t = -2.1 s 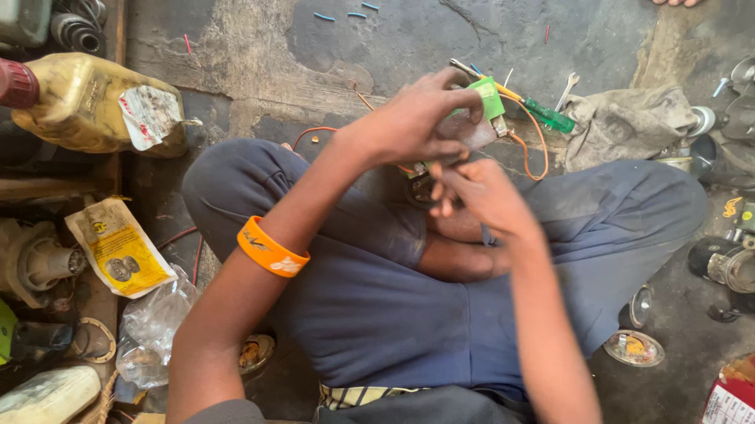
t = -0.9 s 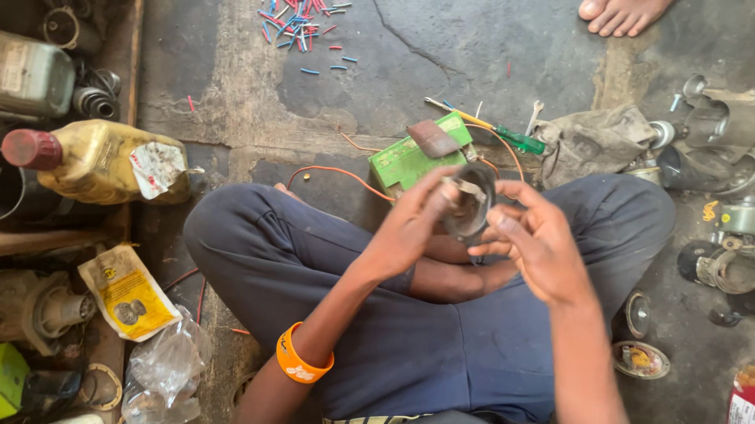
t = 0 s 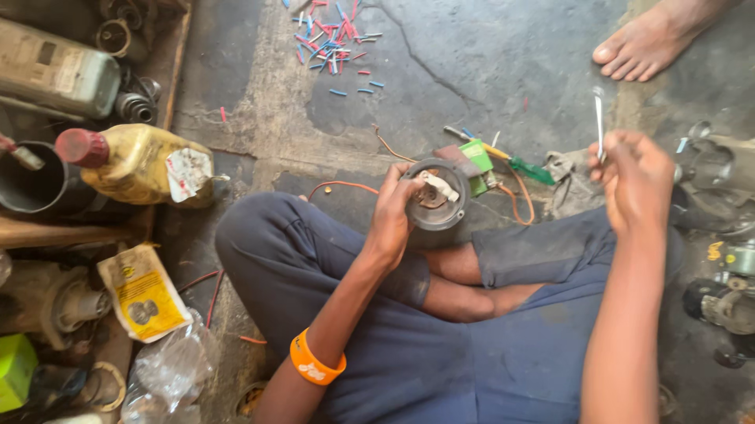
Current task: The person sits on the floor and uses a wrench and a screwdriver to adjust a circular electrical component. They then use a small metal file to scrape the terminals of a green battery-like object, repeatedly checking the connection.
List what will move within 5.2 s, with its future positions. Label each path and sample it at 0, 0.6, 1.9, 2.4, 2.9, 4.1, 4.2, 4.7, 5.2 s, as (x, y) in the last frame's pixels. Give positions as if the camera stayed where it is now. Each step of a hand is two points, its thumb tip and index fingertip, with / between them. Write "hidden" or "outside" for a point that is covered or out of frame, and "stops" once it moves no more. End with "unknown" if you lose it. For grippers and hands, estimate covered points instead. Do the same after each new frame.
round black electrical component housing: (435, 196) (445, 206) (460, 204) (462, 208) (461, 219) (454, 204) (455, 205) (456, 208) (456, 212)
small silver wrench: (599, 124) (541, 211) (519, 246) (455, 259) (450, 268) (433, 266) (440, 263) (438, 264) (433, 265)
small silver metal contact strip: (440, 186) (456, 203) (460, 195) (452, 206) (453, 212) hidden hidden hidden hidden
left hand: (416, 178)/(423, 171) (451, 202)/(446, 181) (444, 183)/(464, 180) (453, 192)/(458, 191) (448, 188)/(469, 179) (456, 201)/(446, 184) (459, 205)/(447, 192) (456, 205)/(441, 188) (460, 211)/(449, 193)
right hand: (609, 144)/(608, 137) (558, 228)/(547, 213) (519, 265)/(507, 255) (462, 262)/(451, 259) (454, 266)/(433, 264) (446, 265)/(431, 258) (452, 261)/(436, 250) (447, 263)/(432, 258) (443, 261)/(427, 264)

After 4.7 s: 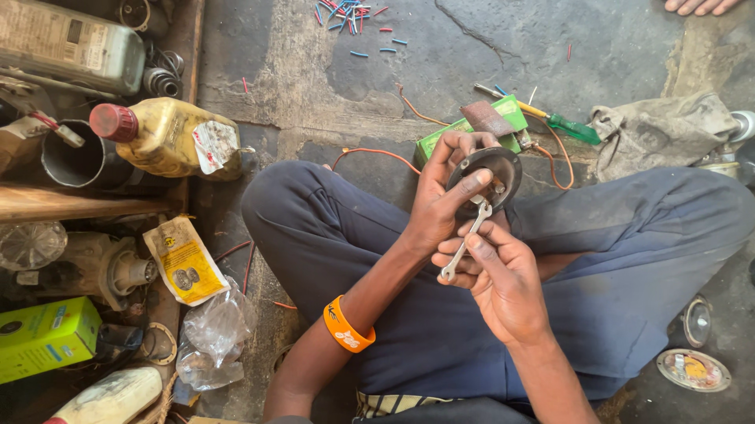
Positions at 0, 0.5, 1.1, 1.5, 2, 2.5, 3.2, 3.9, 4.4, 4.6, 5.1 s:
round black electrical component housing: (487, 180) (487, 185) (475, 181) (480, 183) (480, 184) (478, 186) (488, 207) (482, 205) (493, 197) (497, 200) (509, 190)
small silver wrench: (466, 241) (461, 242) (458, 244) (474, 240) (481, 241) (471, 248) (496, 241) (495, 229) (519, 244) (522, 239) (527, 221)
left hand: (486, 176)/(470, 158) (492, 184)/(479, 164) (473, 173)/(462, 154) (479, 175)/(470, 155) (481, 174)/(474, 155) (476, 176)/(470, 157) (494, 213)/(495, 206) (485, 171)/(500, 182) (480, 164)/(503, 165) (492, 169)/(515, 167) (514, 181)/(521, 168)
right hand: (476, 239)/(461, 234) (472, 238)/(455, 240) (464, 242)/(444, 246) (472, 237)/(454, 238) (477, 239)/(460, 243) (472, 239)/(456, 248) (490, 248)/(495, 240) (492, 244)/(488, 237) (525, 261)/(507, 256) (520, 251)/(522, 242) (514, 226)/(509, 225)

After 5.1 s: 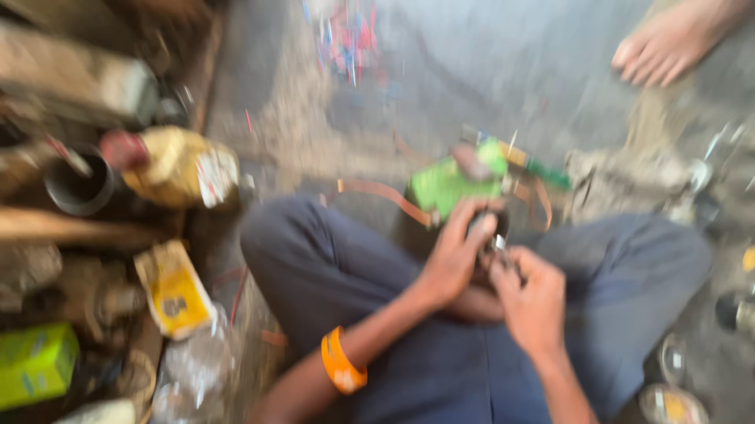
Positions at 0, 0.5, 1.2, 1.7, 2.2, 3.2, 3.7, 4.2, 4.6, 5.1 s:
round black electrical component housing: (488, 228) (489, 216) (472, 197) (470, 190) (465, 196) (446, 187) (449, 183) (450, 181) (458, 182) (463, 173)
small silver wrench: (507, 258) (507, 242) (491, 218) (523, 188) (512, 191) (526, 180) stops
screwdriver with green handle and yellow shaft: (525, 161) (525, 161) (525, 161) (525, 161) (525, 161) (525, 161) (525, 161) (525, 161) (516, 160) (572, 142)
long orange wire: (544, 200) (544, 200) (544, 200) (544, 200) (544, 200) (544, 200) (544, 200) (544, 200) (544, 200) (517, 138)
small silver metal contact strip: hidden hidden hidden (461, 200) (456, 207) (435, 196) (439, 191) (440, 187) (445, 187) (451, 182)
left hand: (492, 220)/(498, 209) (488, 202)/(499, 189) (459, 180)/(473, 170) (450, 165)/(468, 156) (450, 171)/(468, 162) (423, 154)/(451, 156) (419, 150)/(446, 151) (419, 153)/(457, 147) (432, 161)/(462, 144) (456, 164)/(452, 142)
right hand: (495, 262)/(491, 261) (493, 243)/(489, 239) (482, 227)/(484, 220) (524, 202)/(512, 205) (529, 193)/(529, 182) (558, 165)/(553, 161) (544, 158)/(543, 150) (533, 173)/(535, 158) (534, 176)/(534, 158) (583, 174)/(570, 165)

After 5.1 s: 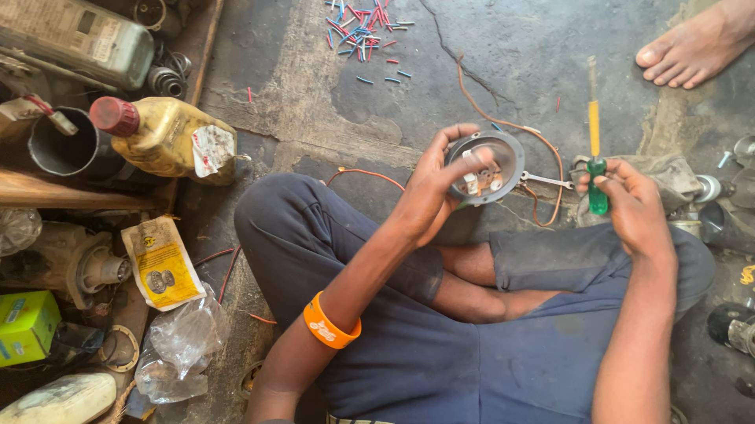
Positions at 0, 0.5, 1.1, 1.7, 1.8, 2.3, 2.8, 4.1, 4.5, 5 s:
round black electrical component housing: (485, 167) (467, 139) (466, 151) (467, 158) (465, 156) (474, 163) (474, 162) (485, 176) (482, 174) (490, 168)
screwdriver with green handle and yellow shaft: (595, 144) (588, 214) (529, 267) (516, 274) (514, 272) (519, 276) (516, 278) (568, 265) (573, 259) (563, 271)
left hand: (480, 158)/(475, 134) (473, 141)/(488, 139) (481, 151)/(485, 147) (479, 153)/(480, 150) (477, 152)/(480, 150) (488, 161)/(487, 160) (482, 156)/(486, 156) (503, 174)/(496, 178) (502, 172)/(496, 173) (508, 169)/(501, 175)
right hand: (600, 178)/(588, 166) (597, 245)/(584, 221) (543, 304)/(538, 270) (542, 304)/(510, 285) (544, 306)/(511, 287) (547, 309)/(514, 290) (547, 309)/(510, 295) (583, 287)/(567, 255) (587, 292)/(585, 248) (590, 299)/(586, 274)

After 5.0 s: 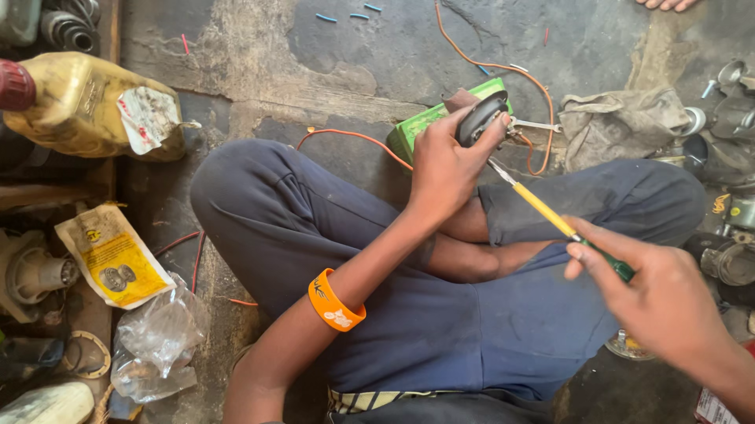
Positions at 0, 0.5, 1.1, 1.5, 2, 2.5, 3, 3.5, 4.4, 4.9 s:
round black electrical component housing: (483, 119) (492, 121) (460, 117) (457, 110) (464, 108) (459, 112) (461, 116) (465, 117) (439, 109) (518, 227)
screwdriver with green handle and yellow shaft: (563, 226) (581, 218) (543, 204) (534, 204) (550, 200) (526, 214) (504, 215) (502, 210) (441, 196) hidden
left hand: (504, 120)/(493, 127) (514, 125)/(505, 114) (481, 114)/(468, 108) (478, 108)/(466, 98) (484, 107)/(471, 99) (482, 111)/(468, 97) (483, 121)/(471, 105) (483, 124)/(474, 108) (457, 122)/(456, 83) (513, 274)/(543, 206)
right hand: (589, 252)/(581, 225) (659, 229)/(615, 216) (573, 229)/(570, 198) (566, 230)/(543, 213) (612, 210)/(574, 202) (547, 240)/(535, 208) (507, 226)/(494, 222) (490, 222)/(489, 208) (469, 189)/(467, 183) (549, 194)/(501, 185)

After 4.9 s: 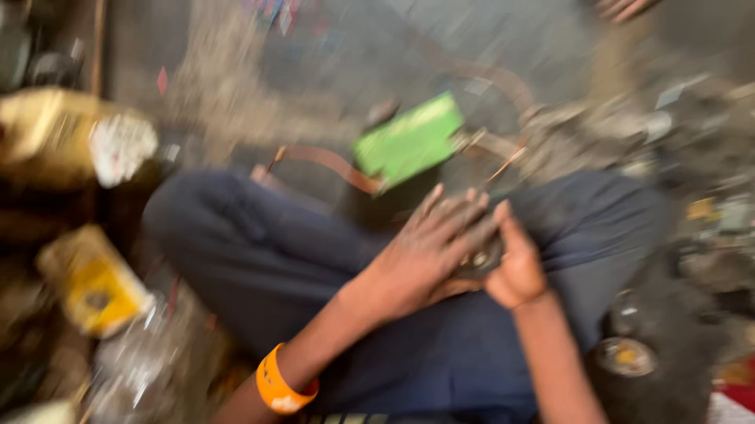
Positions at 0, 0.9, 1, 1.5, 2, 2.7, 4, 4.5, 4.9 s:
round black electrical component housing: (475, 241) (444, 240) (444, 239) (447, 239) (515, 224) (505, 224) (514, 154) (512, 155) (520, 156)
small silver metal contact strip: hidden (417, 229) (417, 227) (412, 226) (433, 176) (459, 115) stops
left hand: (468, 286)/(487, 219) (425, 237)/(416, 231) (428, 236)/(417, 233) (425, 229)/(416, 231) (476, 117)/(465, 109) (470, 148)/(467, 137) (450, 104)/(455, 102) (442, 91)/(451, 74) (367, 126)/(356, 110)
right hand: (508, 209)/(464, 202) (474, 225)/(440, 207) (474, 226)/(441, 208) (485, 221)/(446, 207) (561, 215)/(515, 198) (552, 212)/(501, 198) (527, 133)/(513, 132) (534, 134)/(519, 141) (543, 136)/(540, 130)

